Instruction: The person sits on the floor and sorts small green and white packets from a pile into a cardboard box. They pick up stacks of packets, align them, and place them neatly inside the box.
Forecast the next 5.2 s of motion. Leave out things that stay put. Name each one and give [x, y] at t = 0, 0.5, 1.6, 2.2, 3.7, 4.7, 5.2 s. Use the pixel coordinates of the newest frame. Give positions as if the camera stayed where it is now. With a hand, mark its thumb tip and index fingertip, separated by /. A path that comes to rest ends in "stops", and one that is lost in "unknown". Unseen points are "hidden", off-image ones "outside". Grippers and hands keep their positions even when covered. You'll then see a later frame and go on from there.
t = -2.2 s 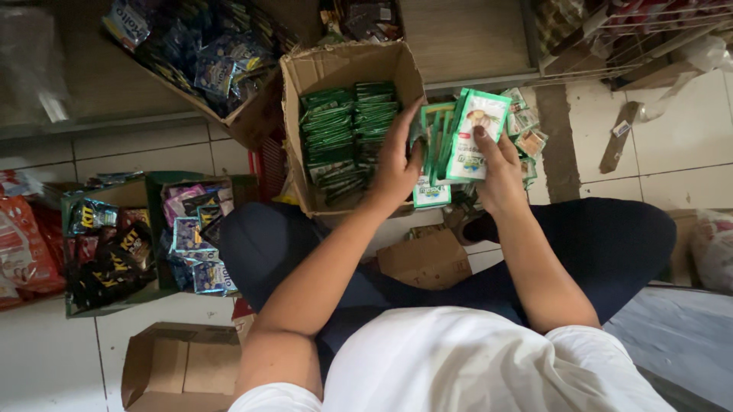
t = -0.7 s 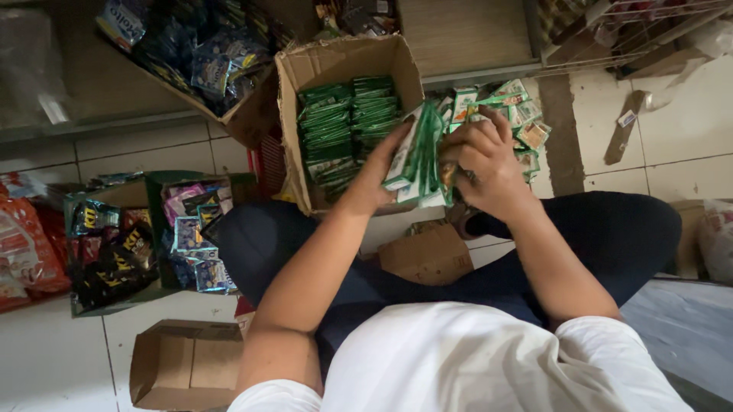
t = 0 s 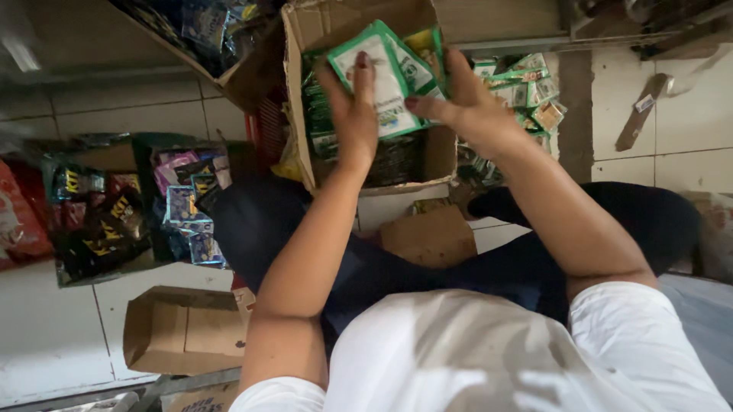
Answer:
stack of green and white packets: [384, 82] [403, 104] hidden hidden hidden hidden hidden
strip of green and white packets: hidden hidden hidden hidden [502, 75] [490, 94] [456, 93]
cardboard box of green packets: [369, 94] [369, 94] [367, 83] [369, 86] [389, 85] [381, 81] [383, 83]
left hand: [361, 69]/[338, 49] [360, 88]/[333, 53] [313, 82]/[298, 50] [318, 84]/[306, 53] [447, 119]/[440, 94] [464, 146]/[464, 110] [443, 104]/[444, 81]
right hand: [415, 107]/[434, 47] [393, 124]/[392, 78] [352, 187]/[339, 158] [333, 163]/[337, 118] [509, 76]/[511, 65] [510, 92]/[512, 91] [470, 134]/[480, 93]

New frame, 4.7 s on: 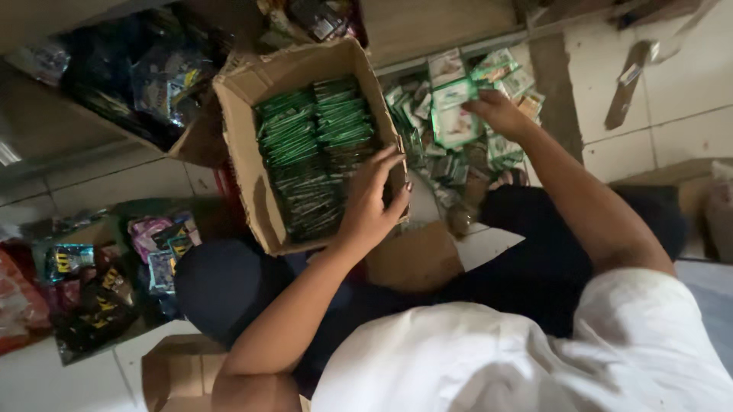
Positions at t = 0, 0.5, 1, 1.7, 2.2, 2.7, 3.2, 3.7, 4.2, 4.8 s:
strip of green and white packets: [452, 109] [389, 140] [460, 80] [398, 124] [373, 143] [377, 148] [429, 150] [486, 164] [500, 149] [370, 149]
left hand: [409, 189]/[402, 154] [372, 159]/[377, 129] [418, 162]/[421, 136] [328, 129]/[351, 115] [338, 153]/[344, 114] [333, 140]/[348, 110] [372, 144]/[379, 130] [400, 154]/[392, 118] [432, 207]/[432, 163] [336, 133]/[360, 114]
right hand: [470, 106]/[476, 101] [413, 176]/[416, 134] [451, 102]/[477, 34] [421, 125]/[436, 81] [378, 137]/[392, 96] [379, 138]/[381, 107] [473, 136]/[470, 134] [591, 162]/[537, 98] [600, 134]/[543, 94] [465, 209]/[467, 180]

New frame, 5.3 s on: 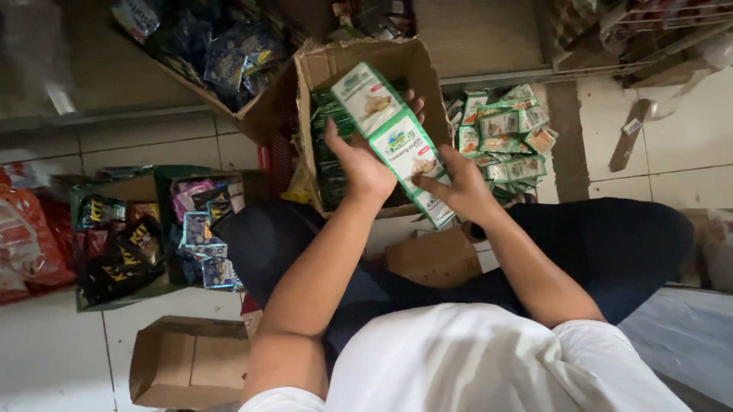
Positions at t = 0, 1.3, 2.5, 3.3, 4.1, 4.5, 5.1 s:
strip of green and white packets: [397, 140] [403, 124] [391, 112] [498, 66] [422, 144] [429, 147] [435, 146]
left hand: [338, 115]/[389, 92] [388, 128]/[386, 99] [382, 115]/[375, 94] [405, 115]/[377, 99] [371, 110]/[405, 112] [404, 139]/[402, 122] [439, 169]/[393, 129]
right hand: [416, 183]/[426, 158] [407, 142]/[412, 111] [398, 129]/[396, 107] [502, 77]/[542, 40] [448, 171]/[448, 154] [432, 175]/[453, 146] [436, 178]/[461, 120]

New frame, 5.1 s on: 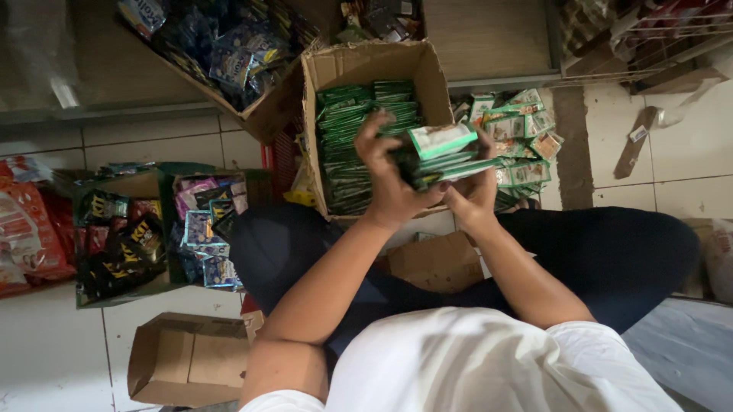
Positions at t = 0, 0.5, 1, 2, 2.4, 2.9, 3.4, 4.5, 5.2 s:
strip of green and white packets: [444, 154] [435, 144] [543, 78] [510, 105] [456, 140] [424, 117] [374, 109] [386, 89] [403, 71]
cardboard box of green packets: [378, 128] [378, 128] [378, 128] [378, 128] [378, 128] [378, 128] [371, 131] [361, 136] [374, 115]
left hand: [448, 180]/[402, 137] [424, 144]/[405, 114] [438, 149]/[439, 141] [428, 144]/[421, 124] [415, 128]/[423, 114] [365, 128]/[366, 101] [322, 123]/[321, 104] [385, 122]/[376, 109] [442, 166]/[443, 144]
right hand: [443, 185]/[471, 127] [424, 166]/[434, 130] [556, 94]/[582, 58] [494, 121]/[511, 106] [456, 149]/[473, 123] [417, 143]/[433, 109] [393, 119]/[380, 81] [405, 101]/[402, 94] [458, 182]/[490, 180]

